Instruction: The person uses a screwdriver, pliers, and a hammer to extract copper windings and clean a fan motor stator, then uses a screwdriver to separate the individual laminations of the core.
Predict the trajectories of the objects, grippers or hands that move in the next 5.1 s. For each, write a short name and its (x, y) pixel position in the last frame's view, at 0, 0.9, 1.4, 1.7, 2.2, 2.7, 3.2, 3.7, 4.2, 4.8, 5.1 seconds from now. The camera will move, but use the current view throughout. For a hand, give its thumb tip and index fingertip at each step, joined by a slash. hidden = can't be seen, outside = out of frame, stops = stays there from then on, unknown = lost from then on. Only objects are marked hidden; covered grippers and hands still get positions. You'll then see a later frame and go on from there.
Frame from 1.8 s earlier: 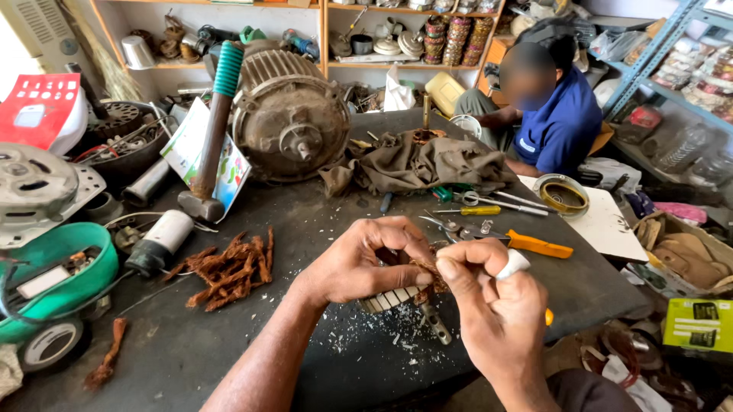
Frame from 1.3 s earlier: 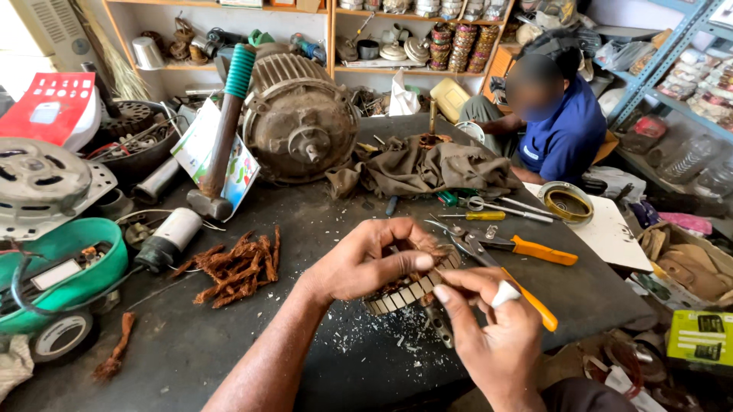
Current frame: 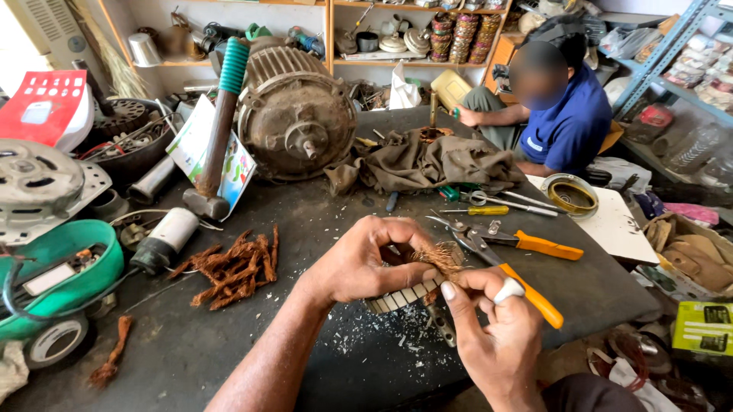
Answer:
bundle of copper winding wire: (433, 259) (445, 253) (433, 257) (429, 243) (417, 247) (427, 247) (428, 255) (424, 256) (404, 259) (418, 253) (420, 251)
left hand: (428, 278)/(434, 265) (433, 263)/(437, 254) (430, 278)/(438, 261) (427, 260)/(427, 255) (434, 270)/(437, 258) (433, 270)/(438, 257) (431, 277)/(436, 266) (434, 286)/(437, 266) (430, 290)/(430, 267) (430, 274)/(427, 266) (432, 271)/(429, 265)
right hand: (449, 287)/(455, 288) (452, 297)/(456, 282) (478, 263)/(481, 258) (443, 270)/(450, 261) (444, 253)/(447, 249) (452, 287)/(455, 283) (462, 263)/(454, 259) (452, 276)/(457, 274) (432, 244)/(430, 248) (445, 293)/(451, 277) (448, 295)/(450, 283)

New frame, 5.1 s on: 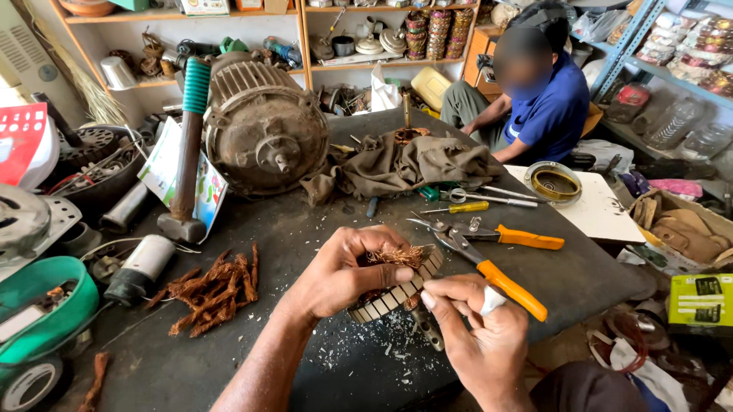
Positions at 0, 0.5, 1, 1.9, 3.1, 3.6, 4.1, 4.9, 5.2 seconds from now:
round fan motor stator with shaft: (395, 291) (396, 288) (400, 287) (398, 290) (391, 293) (394, 295) (399, 290) (400, 285) (407, 277)
bundle of copper winding wire: (399, 257) (399, 252) (400, 252) (398, 256) (395, 248) (393, 254) (393, 257) (391, 251) (397, 241)
left hand: (412, 277)/(409, 271) (412, 272)/(413, 265) (414, 271)/(413, 264) (411, 274)/(408, 270) (410, 265)/(412, 252) (395, 272)/(406, 255) (392, 272)/(408, 251) (402, 265)/(413, 249) (410, 250)/(419, 246)
right hand: (432, 298)/(433, 286) (441, 295)/(444, 280) (441, 287)/(441, 285) (436, 281)/(437, 283) (433, 284)/(433, 274) (434, 297)/(434, 269) (425, 314)/(433, 266) (438, 307)/(441, 265) (441, 303)/(452, 255)

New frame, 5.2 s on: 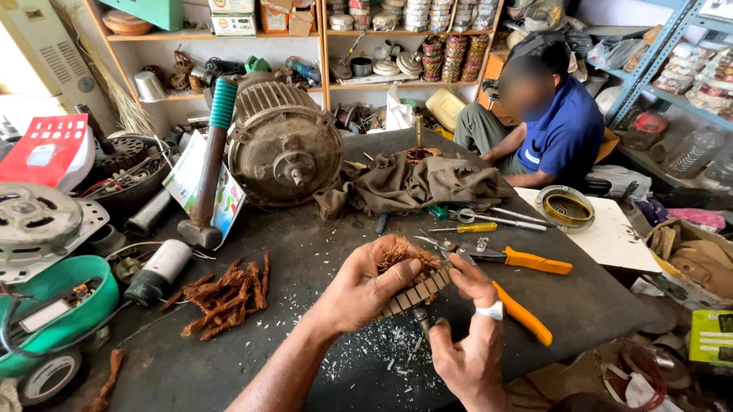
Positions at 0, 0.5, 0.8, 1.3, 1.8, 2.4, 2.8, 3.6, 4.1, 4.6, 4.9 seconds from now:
round fan motor stator with shaft: (412, 292) (402, 300) (396, 305) (392, 309) (394, 305) (394, 304) (395, 303) (392, 305) (400, 301) (394, 305) (401, 304)
bundle of copper winding wire: (403, 256) (415, 272) (414, 273) (416, 274) (415, 272) (417, 266) (414, 262) (422, 277) (429, 271) (421, 275) (431, 271)
left hand: (415, 266)/(424, 262) (411, 283)/(419, 265) (418, 289)/(419, 263) (417, 291)/(412, 244) (416, 290)/(407, 222) (415, 290)/(404, 212) (417, 288)/(409, 218) (412, 289)/(407, 219) (417, 286)/(411, 225) (415, 291)/(414, 226) (419, 293)/(412, 230)
right hand: (445, 320)/(457, 272) (442, 324)/(453, 278) (433, 332)/(451, 280) (434, 319)/(382, 236) (422, 302)/(383, 260) (419, 288)/(406, 287) (409, 273)/(406, 251) (425, 287)/(406, 271) (411, 259)/(422, 255) (432, 279)/(403, 272) (420, 267)/(453, 266)

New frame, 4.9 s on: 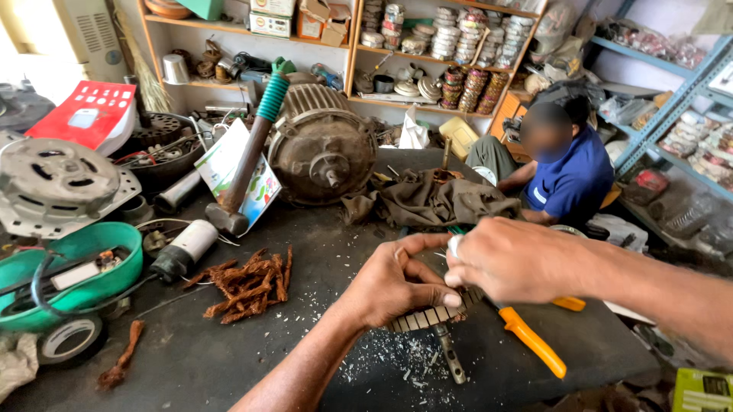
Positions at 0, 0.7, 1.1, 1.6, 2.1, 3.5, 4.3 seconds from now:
round fan motor stator with shaft: (431, 309) (431, 306) (429, 305) (440, 296) (442, 298) (410, 271) (372, 264)
bundle of copper winding wire: (463, 282) (455, 264) (448, 261) (450, 258) (444, 258) (337, 192) hidden
left hand: (453, 300)/(445, 241) (456, 288)/(455, 275) (452, 282)/(449, 277) (453, 277)/(450, 271) (448, 274)/(446, 270) (341, 189)/(337, 193) (340, 198)/(342, 214)
right hand: (453, 276)/(483, 279) (498, 286)/(498, 268) (438, 325)/(459, 312) (439, 320)/(468, 309) (450, 307)/(463, 291) (406, 269)/(418, 226) (511, 351)/(512, 345)

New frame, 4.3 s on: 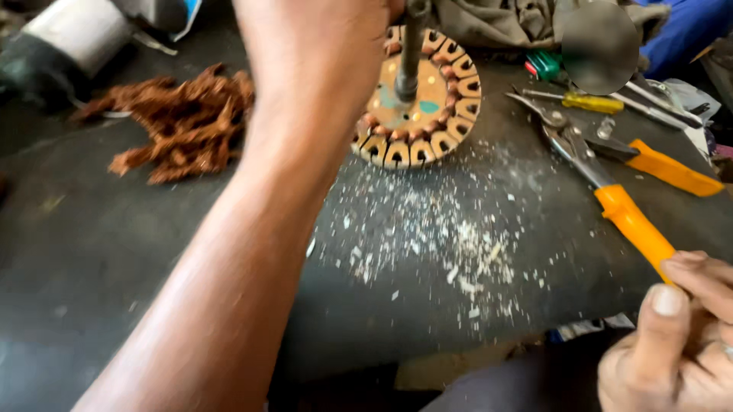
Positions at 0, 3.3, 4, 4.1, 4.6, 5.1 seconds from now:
right hand: (609, 273)/(612, 263) outside/(535, 403) outside outside outside outside

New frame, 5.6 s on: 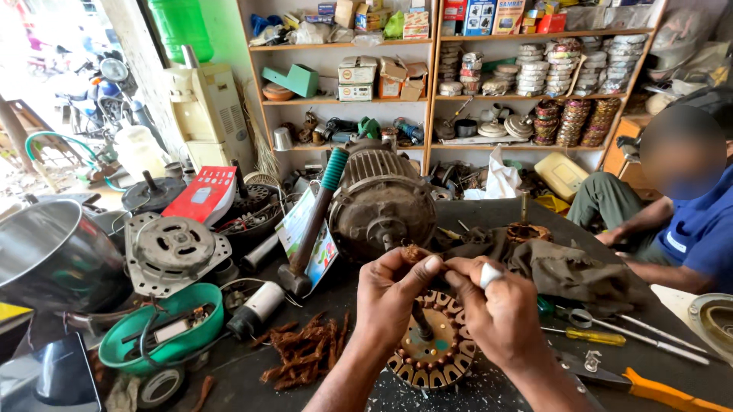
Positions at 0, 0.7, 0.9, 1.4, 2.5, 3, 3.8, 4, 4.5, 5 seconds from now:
bundle of copper winding wire: (415, 254) (410, 258) (411, 260) (416, 258) (410, 252) (365, 235) (310, 330) hidden hidden hidden
left hand: (435, 262)/(438, 265) (429, 262)/(432, 267) (427, 267)/(428, 273) (422, 251)/(425, 266) (425, 250)/(422, 265) (374, 232)/(379, 232) (320, 334)/(301, 323) (387, 322)/(366, 297) (438, 312)/(419, 306) (434, 301)/(414, 308)
right hand: (453, 277)/(450, 269) (444, 281)/(444, 285) (448, 283)/(442, 295) (442, 281)/(443, 268) (443, 277)/(439, 284) (461, 259)/(463, 270) (460, 259)/(466, 262) (465, 254)/(472, 256) (529, 253)/(526, 255) (549, 309)/(552, 304)

